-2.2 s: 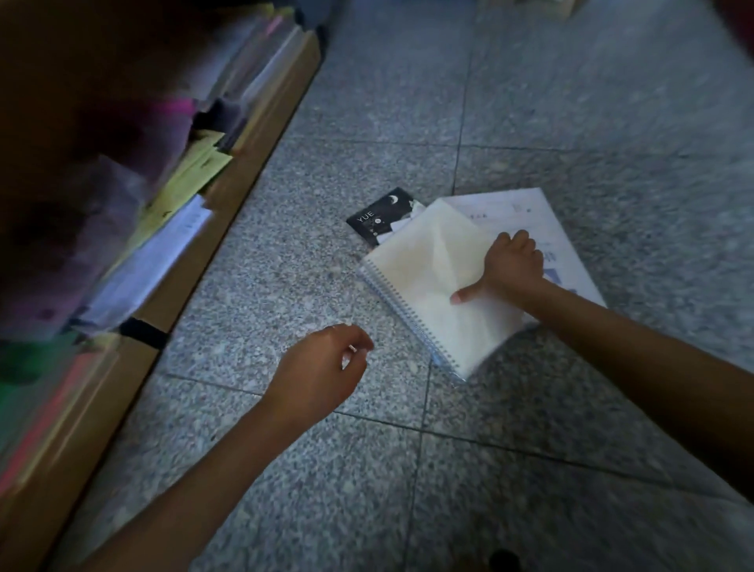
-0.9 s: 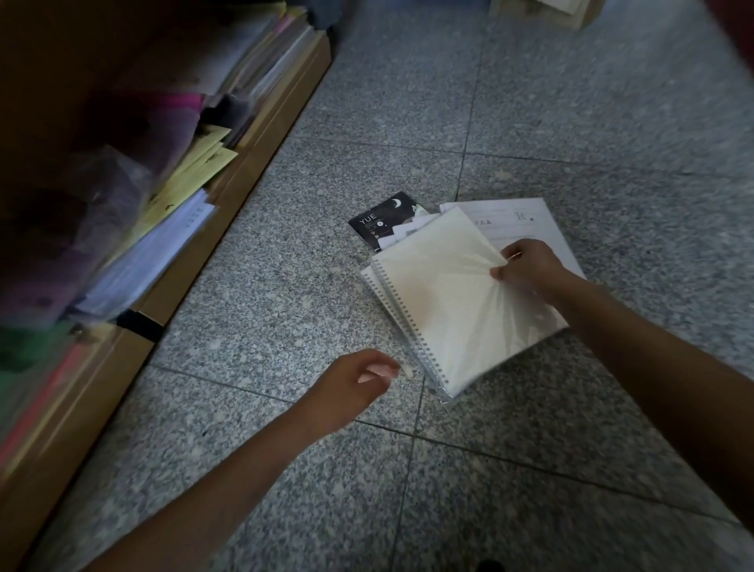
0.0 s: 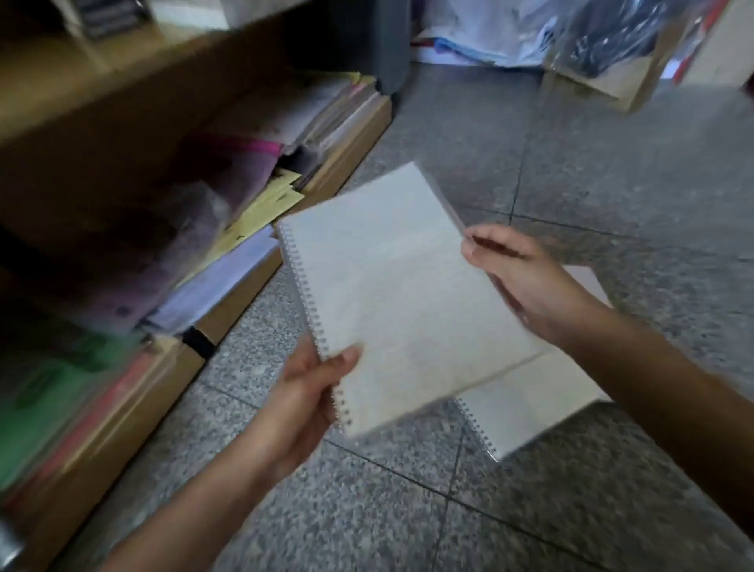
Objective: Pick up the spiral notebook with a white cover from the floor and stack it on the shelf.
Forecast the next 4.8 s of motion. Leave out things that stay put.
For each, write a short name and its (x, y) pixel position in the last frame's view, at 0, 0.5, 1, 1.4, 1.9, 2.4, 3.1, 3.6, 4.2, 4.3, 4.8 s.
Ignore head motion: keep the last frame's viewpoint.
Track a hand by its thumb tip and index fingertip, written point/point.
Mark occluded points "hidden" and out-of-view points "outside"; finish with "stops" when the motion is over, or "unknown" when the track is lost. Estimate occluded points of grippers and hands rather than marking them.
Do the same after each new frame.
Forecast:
white spiral notebook: (403, 301) outside outside outside outside outside outside stops
white spiral notebook: (528, 399) (528, 399) (528, 399) (528, 399) (528, 399) (528, 399) (528, 399) (528, 399) (497, 363) (497, 361) (429, 342)
right hand: (460, 245)/(453, 233) (63, 241)/(11, 155) outside outside outside outside (182, 309)/(143, 337) (471, 376)/(506, 305) (508, 383)/(555, 330) (511, 369)/(549, 332) (446, 316)/(437, 298)

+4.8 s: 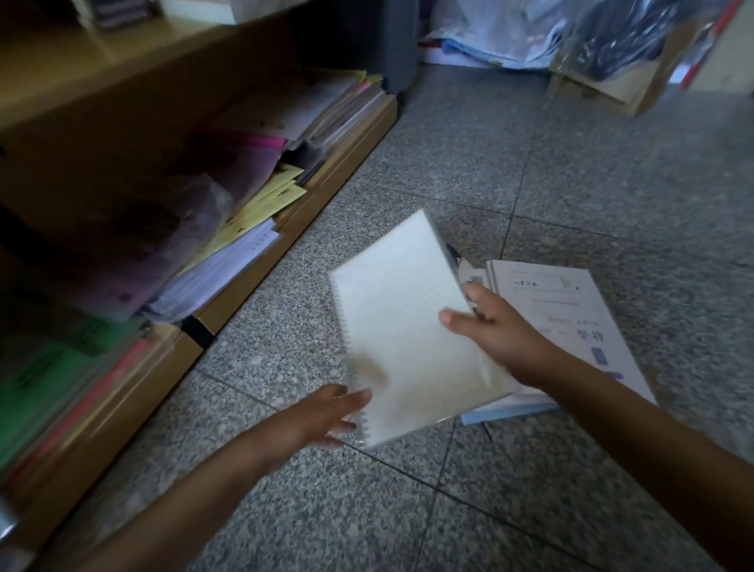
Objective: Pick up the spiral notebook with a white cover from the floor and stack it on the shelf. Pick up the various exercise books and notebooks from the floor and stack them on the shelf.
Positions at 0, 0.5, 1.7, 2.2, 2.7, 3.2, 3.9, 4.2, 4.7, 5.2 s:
white spiral notebook: (415, 330) (273, 214) outside outside outside outside stops
white exercise book with blue stripe: (565, 328) (565, 328) (565, 328) (565, 328) (565, 328) (565, 328) (565, 328) (569, 328) (565, 350) (517, 331)
left hand: (378, 393)/(365, 393) (234, 293)/(222, 275) outside outside outside outside (410, 304)/(416, 306) (440, 347)/(443, 332) (486, 364)/(484, 343) (476, 340)/(442, 329)
right hand: (439, 310)/(430, 293) (368, 257)/(370, 221) outside outside outside outside (553, 282)/(539, 276) (541, 292)/(579, 265) (566, 348)/(620, 334) (561, 313)/(564, 303)

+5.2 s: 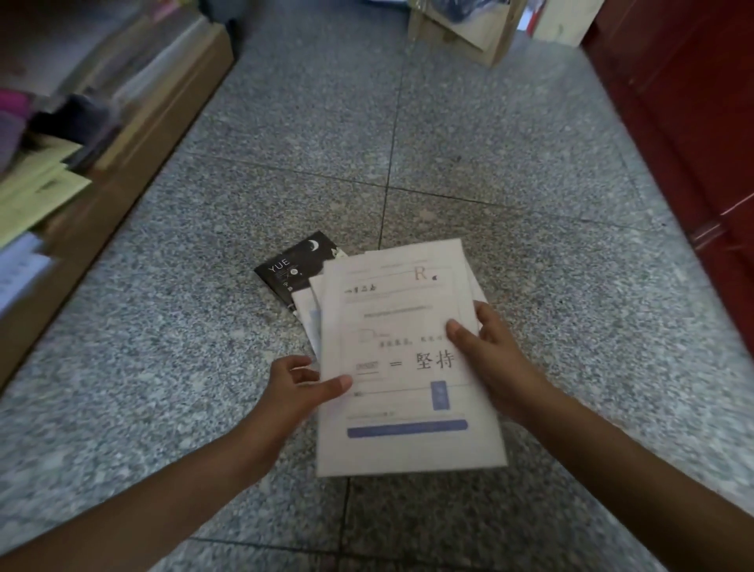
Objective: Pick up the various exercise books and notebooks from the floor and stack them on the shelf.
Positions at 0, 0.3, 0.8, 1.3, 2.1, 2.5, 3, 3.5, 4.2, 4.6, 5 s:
white exercise book with blue stripe: (403, 356) (339, 389) outside hidden hidden hidden hidden hidden hidden hidden hidden
white exercise book with blue stripe: (474, 285) (474, 285) (474, 285) (474, 285) (474, 285) (474, 285) (474, 285) (474, 285) (440, 326) (443, 325) (433, 309)
left hand: (358, 379)/(319, 359) (299, 414)/(313, 382) unknown
right hand: (446, 323)/(448, 308) (399, 340)/(391, 323) (65, 269)/(15, 218) unknown

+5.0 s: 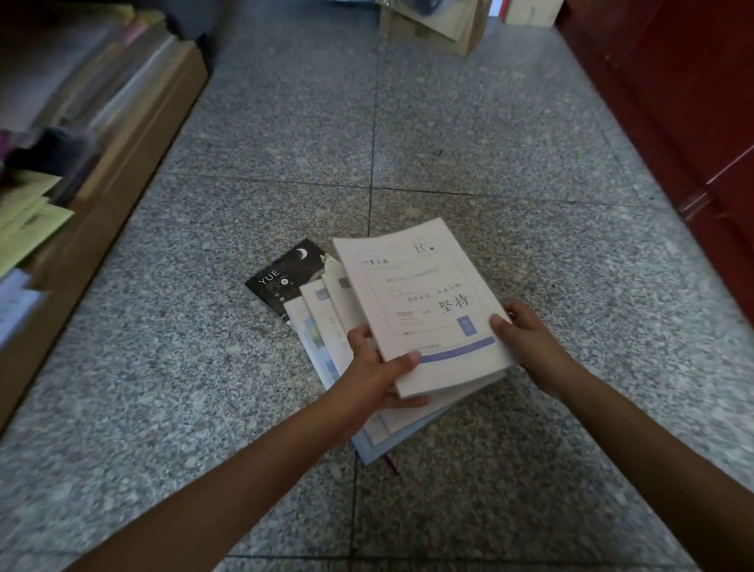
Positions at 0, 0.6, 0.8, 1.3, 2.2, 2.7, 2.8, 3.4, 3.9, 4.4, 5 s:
white exercise book with blue stripe: (422, 307) (167, 151) outside outside outside outside outside outside outside stops
notebook with green bamboo picture: (351, 313) (351, 313) (351, 313) (351, 313) (351, 313) (351, 313) (351, 313) (351, 313) (351, 313) (351, 313) (404, 337)
left hand: (413, 353)/(387, 332) (90, 257)/(36, 174) outside unknown
right hand: (491, 316)/(488, 310) (301, 245)/(292, 179) (21, 191)/(1, 67) unknown

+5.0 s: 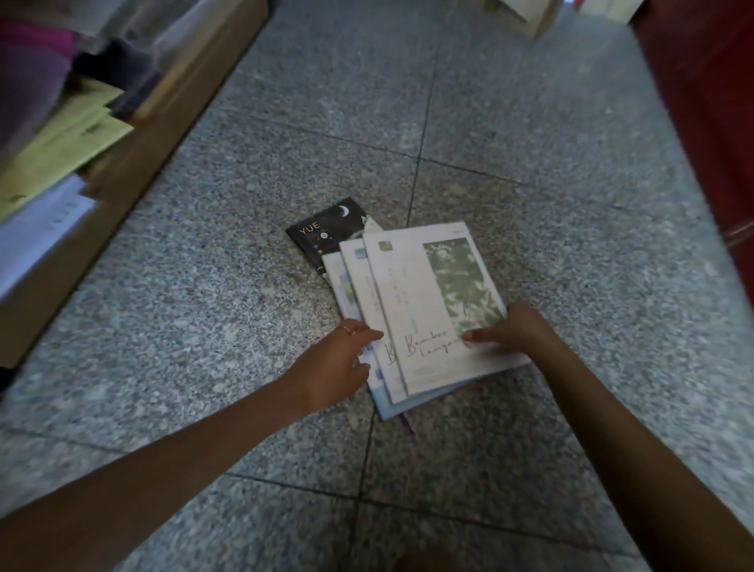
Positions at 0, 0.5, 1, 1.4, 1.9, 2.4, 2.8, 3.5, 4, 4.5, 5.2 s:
notebook with green bamboo picture: (441, 307) (442, 306) (446, 302) (439, 253) outside hidden hidden hidden hidden hidden hidden
notebook with blue-green bamboo picture: (365, 301) (365, 301) (365, 301) (365, 301) (365, 301) (365, 301) (365, 301) (365, 301) (365, 301) (365, 301) (420, 311)
left hand: (369, 362)/(380, 330) (384, 371)/(385, 327) (388, 372)/(387, 327) (399, 329)/(400, 299) (48, 109)/outside unknown
right hand: (460, 336)/(500, 319) (470, 338)/(509, 313) (486, 319)/(504, 298) (513, 277)/(508, 262) (363, 12)/outside unknown

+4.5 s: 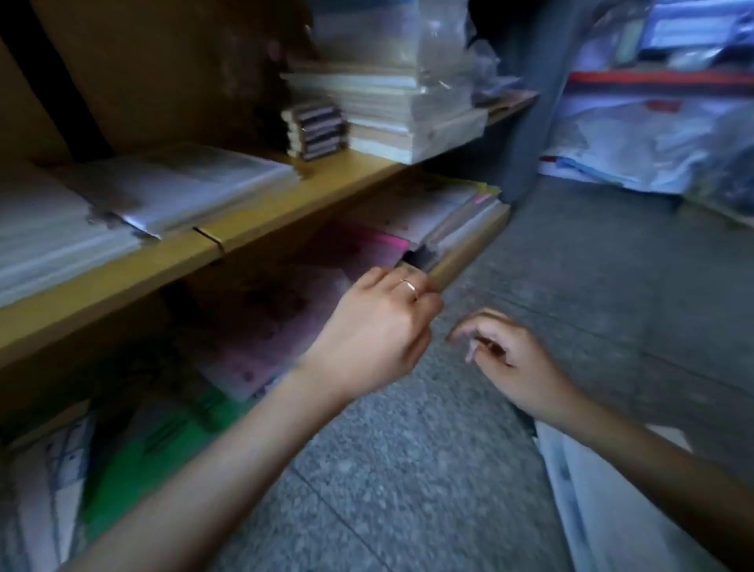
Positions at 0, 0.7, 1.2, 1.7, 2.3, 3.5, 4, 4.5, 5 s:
notebook with blue-green bamboo picture: (630, 507) (659, 533) (677, 539) (696, 493) (573, 217) (178, 164) (174, 160) (160, 153) (180, 180)
left hand: (426, 320)/(425, 316) outside/(627, 543) outside/(635, 526) (651, 550)/(620, 504) (510, 285)/(503, 239) (200, 233)/(147, 184) (178, 243)/(203, 211) (155, 203)/(169, 198) (417, 360)/(421, 329)
right hand: (474, 343)/(448, 340) outside (737, 571)/(748, 554) outside (649, 274)/(629, 249) (296, 207)/(318, 176) (256, 231)/(259, 167) (255, 243)/(254, 189) (481, 370)/(480, 337)

